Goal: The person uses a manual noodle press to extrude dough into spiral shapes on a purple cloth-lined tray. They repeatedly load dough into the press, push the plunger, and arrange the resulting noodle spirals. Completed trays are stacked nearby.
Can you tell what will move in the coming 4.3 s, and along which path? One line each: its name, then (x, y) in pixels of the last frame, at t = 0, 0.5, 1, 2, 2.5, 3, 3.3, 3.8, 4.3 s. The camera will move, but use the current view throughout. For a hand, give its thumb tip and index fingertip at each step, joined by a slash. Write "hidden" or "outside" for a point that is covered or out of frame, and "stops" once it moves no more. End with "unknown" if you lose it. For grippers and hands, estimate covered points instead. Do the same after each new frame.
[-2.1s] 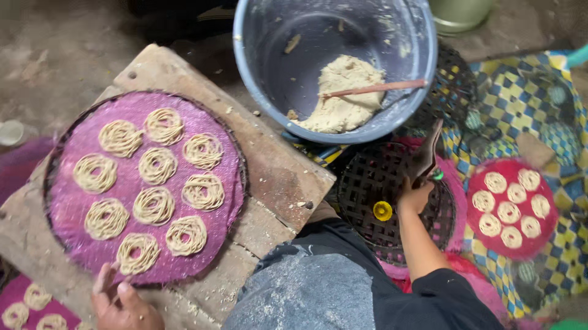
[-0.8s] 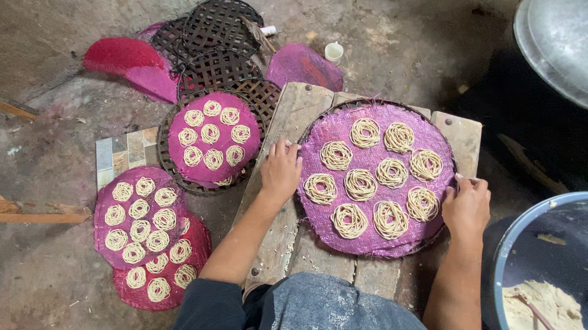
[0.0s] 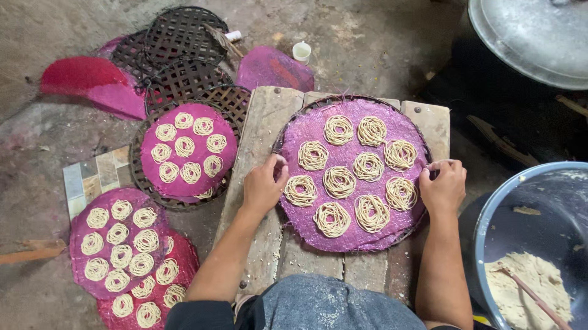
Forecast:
purple cloth with noodle spirals: (354, 174) (357, 172) (357, 170) (366, 156) (338, 144) (145, 239) (122, 320) outside outside
left hand: (284, 169)/(280, 165) (274, 171)/(273, 161) (281, 170)/(279, 165) (290, 156)/(287, 153) (242, 143)/(246, 136) outside/(16, 324) outside outside (163, 254)/(141, 245)
right hand: (426, 169)/(432, 170) (437, 166)/(430, 159) (430, 174)/(434, 165) (424, 156)/(423, 154) (383, 141)/(382, 140) (148, 222)/(143, 222) (86, 307)/(80, 305) (117, 311)/(109, 302) (247, 258)/(234, 243)

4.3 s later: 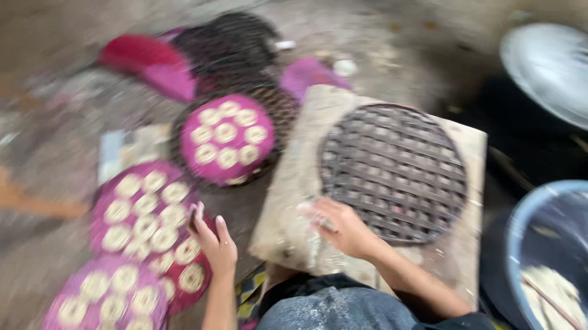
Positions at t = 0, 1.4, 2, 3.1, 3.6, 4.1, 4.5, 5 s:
frayed purple cloth liner: hidden hidden hidden outside outside outside outside (417, 190)
left hand: (219, 217)/(200, 204) (395, 184)/(383, 150) (390, 184)/(391, 161) (379, 169)/(390, 157) (366, 172)/(378, 158) (408, 205)/(418, 189) (459, 280)/(470, 250) (377, 186)/(371, 160)
right hand: (311, 226)/(301, 210) (420, 206)/(452, 186) outside outside outside outside outside (446, 206)/(486, 181)

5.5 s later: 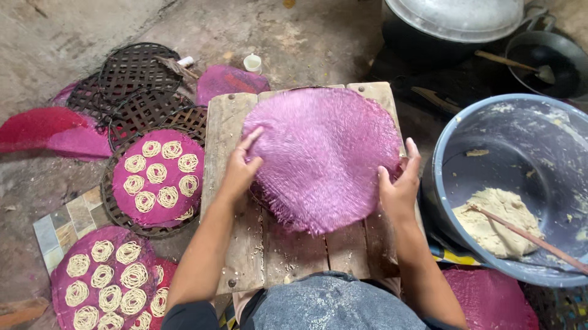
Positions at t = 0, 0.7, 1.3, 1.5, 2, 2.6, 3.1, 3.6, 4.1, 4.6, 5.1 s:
wooden noodle press: hidden hidden hidden hidden hidden outside (466, 180) (309, 160) (302, 150) (296, 145) (295, 138)
frayed purple cloth liner: (322, 158) (311, 145) stops
bunch of pink and red cloth liners: (487, 298) (487, 298) outside outside (478, 305) stops
left hand: (261, 160)/(263, 129) (325, 182)/(330, 166) (393, 232)/(407, 217) (377, 229)/(391, 214) (367, 232)/(379, 216) (355, 226)/(368, 209) (344, 176)/(344, 146) (226, 120)/(239, 110) (207, 125)/(235, 129) (211, 133)/(233, 137) (213, 127)/(231, 130)
right hand: (378, 168)/(408, 137) outside (496, 324)/(494, 310) outside (448, 310)/(491, 309) outside (487, 240)/(470, 226) (332, 167)/(321, 191) (324, 146)/(333, 173) (311, 141)/(330, 156) (312, 133)/(325, 139)

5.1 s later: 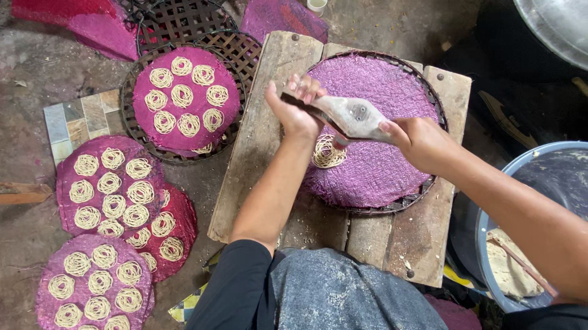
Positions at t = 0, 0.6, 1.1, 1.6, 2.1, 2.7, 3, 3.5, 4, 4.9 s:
wooden noodle press: (352, 117) (357, 104) (417, 122) (463, 145) (376, 232) (380, 187) (398, 199) (390, 153) (375, 149) (366, 159)
small lump of dough: hidden hidden hidden hidden hidden hidden hidden hidden (397, 158) (439, 178)
left hand: (271, 78)/(292, 89) (316, 109)/(322, 106) (319, 160)/(332, 149) (333, 158)/(349, 146) (369, 228)/(401, 216) (356, 189)/(372, 170) (376, 209)/(383, 216) (396, 167)/(397, 147) (385, 155)/(389, 128) (372, 186)/(374, 172)
right hand: (382, 123)/(386, 130) (386, 117)/(384, 122) (447, 163)/(412, 167) (476, 195)/(434, 190) (421, 247)/(436, 196) (472, 283)/(473, 260) (491, 206)/(505, 191) (470, 181)/(488, 172) (396, 168)/(402, 155) (395, 164)/(395, 152)

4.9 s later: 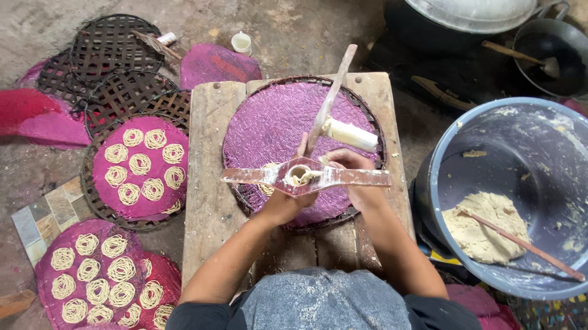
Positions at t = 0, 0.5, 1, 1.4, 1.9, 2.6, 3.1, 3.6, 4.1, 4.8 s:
wooden noodle press: (305, 171) (294, 171) (312, 172) (314, 171) (295, 168) (338, 190) (349, 190) (383, 185) (357, 179) (294, 185)
small lump of dough: (356, 171) (380, 175) (342, 145) (346, 158) (350, 172) hidden hidden (431, 194) (337, 176) hidden
left hand: (318, 193)/(317, 180) (316, 176)/(285, 143) (314, 181)/(292, 139) (312, 175)/(303, 139) (306, 178)/(284, 138) (346, 202)/(346, 193) (355, 202)/(358, 181) (393, 196)/(392, 165) (357, 211)/(362, 201) (303, 204)/(304, 182)
right hand: (330, 167)/(327, 156) (383, 183)/(380, 173) (345, 164)/(325, 155) (325, 154)/(333, 148) (363, 187)/(350, 175) (465, 160)/(482, 152) (421, 213)/(415, 208) (444, 206)/(444, 186) (480, 157)/(524, 106) (329, 190)/(321, 174)

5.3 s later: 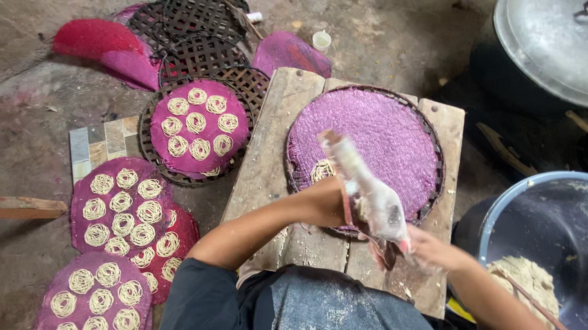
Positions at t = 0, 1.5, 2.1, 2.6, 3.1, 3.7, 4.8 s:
wooden noodle press: (372, 202) (341, 145) (345, 130) (346, 129) (350, 129) (339, 108) (357, 97)
left hand: (360, 229)/(373, 214) (266, 99)/(292, 109) (272, 89)/(298, 92) (311, 111)/(328, 127) (280, 93)/(318, 95) (266, 66)/(289, 78) (320, 88)/(331, 97)
right hand: (395, 241)/(371, 237) (364, 157)/(368, 164) (365, 137)/(372, 137) (367, 142)/(372, 138) (376, 139)/(371, 162) (363, 116)/(368, 125) (378, 103)/(376, 111)

